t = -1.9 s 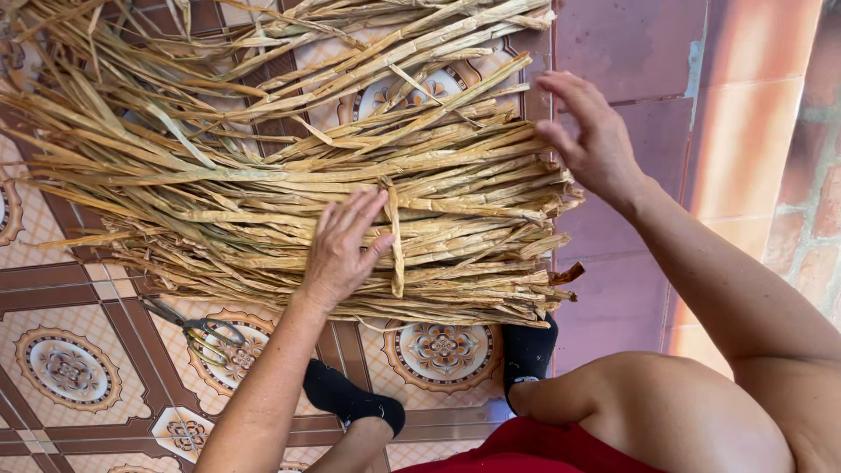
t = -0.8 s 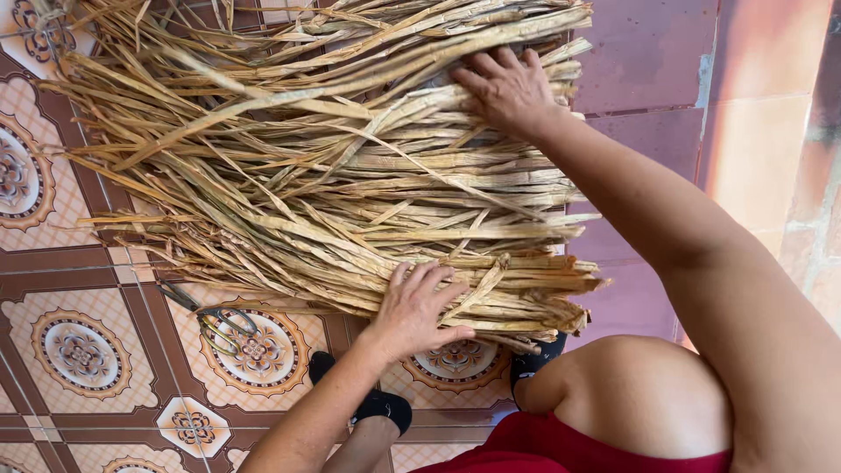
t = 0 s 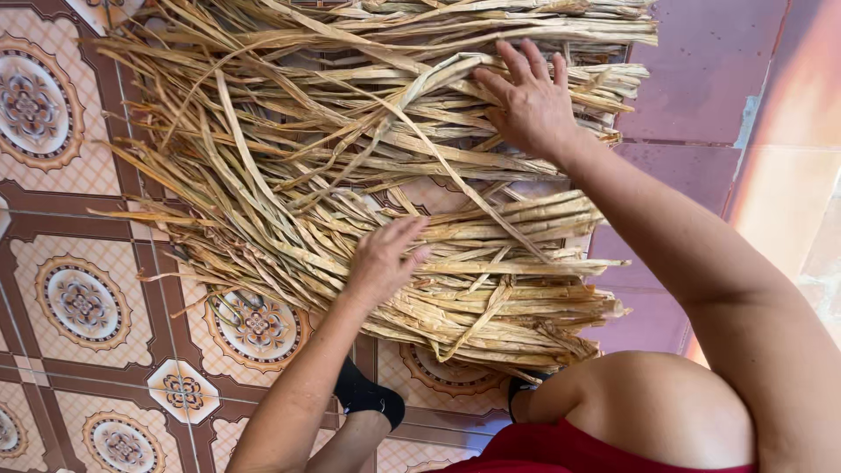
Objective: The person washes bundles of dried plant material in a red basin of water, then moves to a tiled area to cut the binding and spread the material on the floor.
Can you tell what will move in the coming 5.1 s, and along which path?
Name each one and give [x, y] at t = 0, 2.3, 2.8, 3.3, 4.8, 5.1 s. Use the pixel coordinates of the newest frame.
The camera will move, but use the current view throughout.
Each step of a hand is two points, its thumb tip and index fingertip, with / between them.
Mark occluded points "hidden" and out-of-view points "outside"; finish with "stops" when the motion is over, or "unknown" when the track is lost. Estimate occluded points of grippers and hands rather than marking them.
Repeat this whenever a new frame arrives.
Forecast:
bundle of dried plant stalks: [381, 184] [388, 182] [385, 182] [387, 188] [380, 195] [383, 232]
left hand: [422, 247]/[418, 216] [282, 166]/[222, 144] [326, 165]/[316, 143] [298, 70]/[287, 46] [347, 243]/[352, 221] [341, 228]/[348, 192]

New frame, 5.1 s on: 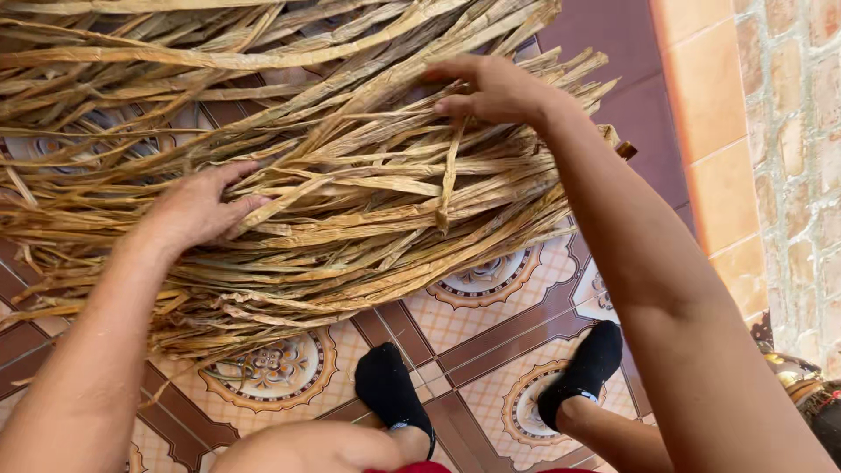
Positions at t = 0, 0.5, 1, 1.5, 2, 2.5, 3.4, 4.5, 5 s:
bundle of dried plant stalks: [315, 177] [332, 203] [326, 188] [348, 208] [333, 196] [334, 208] [335, 215] [331, 260] [331, 260]
dried fiber binding strip: [449, 177] [449, 177] [449, 177] [449, 177] [449, 177] [449, 177] [449, 177] [507, 217] [410, 212]
left hand: [270, 202]/[256, 164] [393, 223]/[385, 194] [368, 116]/[370, 74] [393, 261]/[386, 214] [334, 138]/[324, 105] [365, 244]/[347, 207] [365, 235]/[357, 201] [395, 289]/[402, 301] [277, 428]/[280, 388]
right hand: [434, 107]/[421, 69] [453, 167]/[450, 154] [434, 260]/[420, 219] [483, 288]/[467, 260] [459, 132]/[458, 88] [494, 208]/[489, 176] [450, 219]/[437, 183] [640, 163]/[640, 143] [598, 158]/[588, 135]

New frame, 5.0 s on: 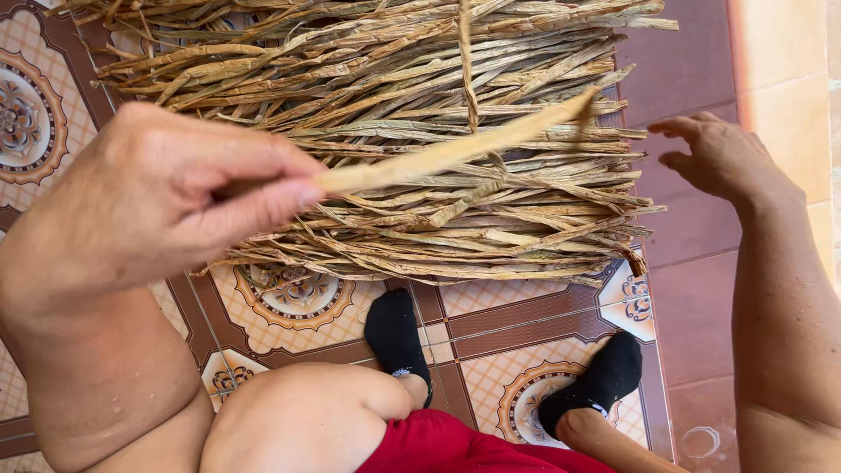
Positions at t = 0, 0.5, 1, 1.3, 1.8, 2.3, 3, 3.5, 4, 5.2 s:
bundle of dried plant stalks: [388, 131] [391, 141] [393, 155] [393, 148] [383, 124] [389, 93] [402, 77] [413, 82] [409, 117] [453, 193]
left hand: [302, 200]/[313, 181] [357, 251]/[369, 190] [356, 233]/[357, 213] [368, 192]/[366, 163] [423, 195]/[424, 168] [372, 145]/[367, 114] [404, 108]/[390, 51] [435, 142]/[428, 112] [460, 159]/[481, 116] [446, 307]/[439, 334]
right hand: [657, 155]/[650, 133] [467, 206]/[445, 172] [511, 175]/[505, 163] [547, 179]/[524, 159] [534, 152]/[530, 117] [609, 45]/[619, 24] [595, 3]/outside [526, 128]/[528, 105] [558, 145]/[574, 126] [487, 257]/[461, 212]

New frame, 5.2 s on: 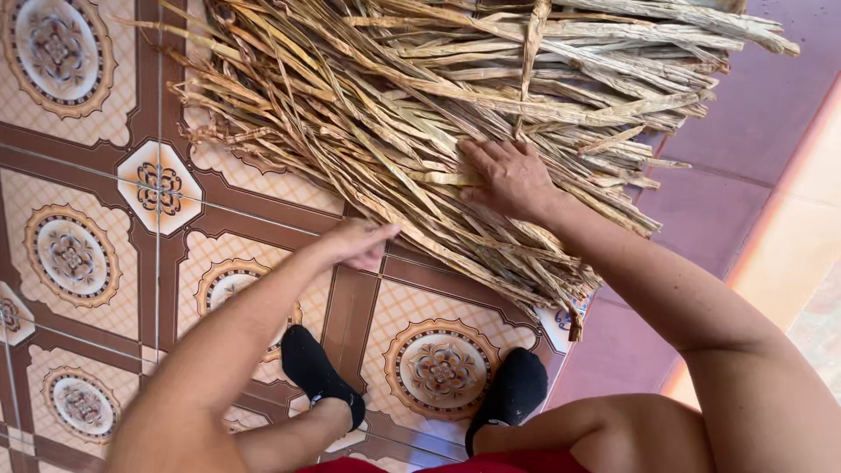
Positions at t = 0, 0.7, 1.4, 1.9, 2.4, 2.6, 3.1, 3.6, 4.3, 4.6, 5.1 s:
bundle of dried plant stalks: [467, 105] [429, 149] [431, 116] [419, 142] [419, 142] [423, 165] [428, 175] [428, 288] [428, 288] [428, 288] [425, 239]
metal scissors: hidden hidden [241, 66] [184, 109] [155, 156] stops
dried fiber binding strip: [532, 53] [532, 53] [532, 53] [532, 53] [532, 53] [532, 53] [532, 53] [478, 147] [444, 183] [419, 223] hidden
left hand: [401, 227]/[381, 252] [405, 260]/[401, 269] [258, 97]/[235, 88] [216, 126]/[196, 153] [364, 239]/[371, 232] [425, 310]/[459, 270] [459, 246]/[459, 218] [369, 172]/[372, 166] [352, 253]/[359, 253] [384, 251]/[393, 250] unknown
right hand: [463, 197]/[464, 140] [495, 223]/[492, 170] [488, 260]/[474, 200] [487, 263]/[473, 202] [513, 183]/[511, 147] [548, 174]/[543, 128] [567, 175]/[537, 156] [580, 180]/[593, 163] [477, 210]/[475, 206] [469, 256]/[493, 196] [552, 243]/[562, 239]

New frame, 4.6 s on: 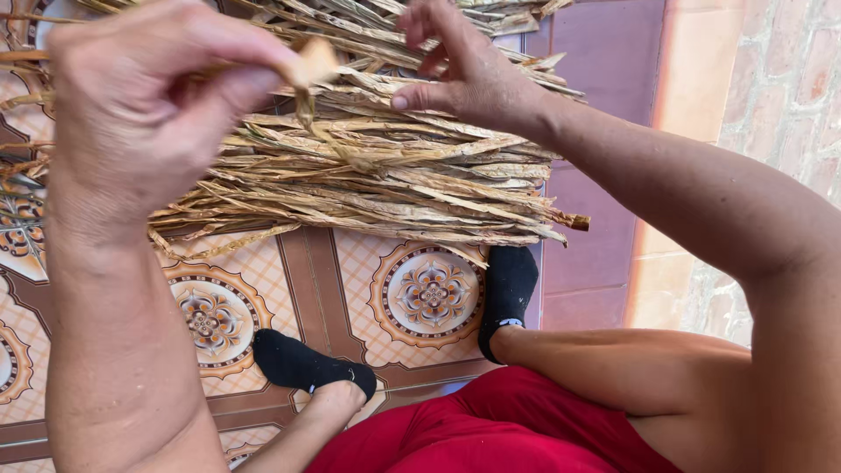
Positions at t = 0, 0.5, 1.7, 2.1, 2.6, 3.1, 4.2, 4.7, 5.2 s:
bundle of dried plant stalks: [355, 138] [342, 128] [343, 112] [339, 102] [325, 56] [326, 42] [271, 24] stops
metal scissors: [16, 197] [16, 197] [16, 197] [16, 197] [16, 197] [16, 197] outside outside outside
right hand: [393, 116]/[393, 40] [478, 90]/[486, 87] [545, 122]/[541, 83] [592, 47]/[567, 63] outside outside [383, 123]/[365, 55] [380, 136]/[364, 70] [376, 144]/[359, 79]

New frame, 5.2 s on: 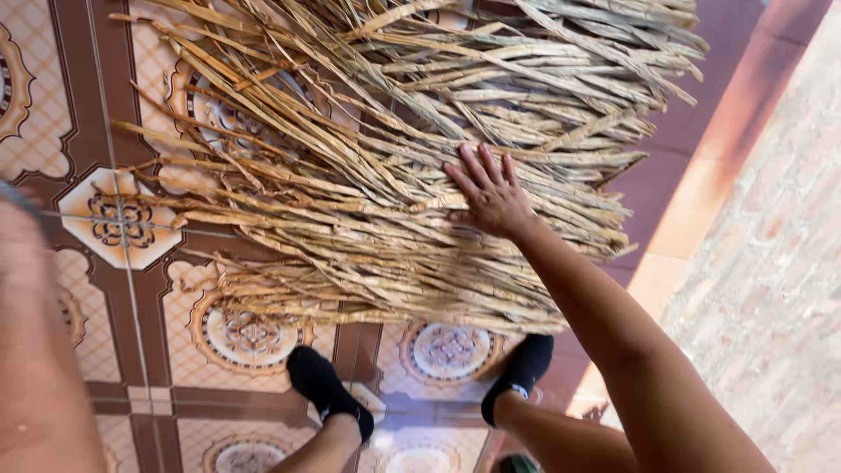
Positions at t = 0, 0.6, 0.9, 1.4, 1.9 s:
metal scissors: [16, 197] outside outside hidden hidden
left hand: [43, 162]/outside outside/[271, 458] outside unknown
right hand: [446, 219]/[447, 163] outside/[366, 441] outside unknown

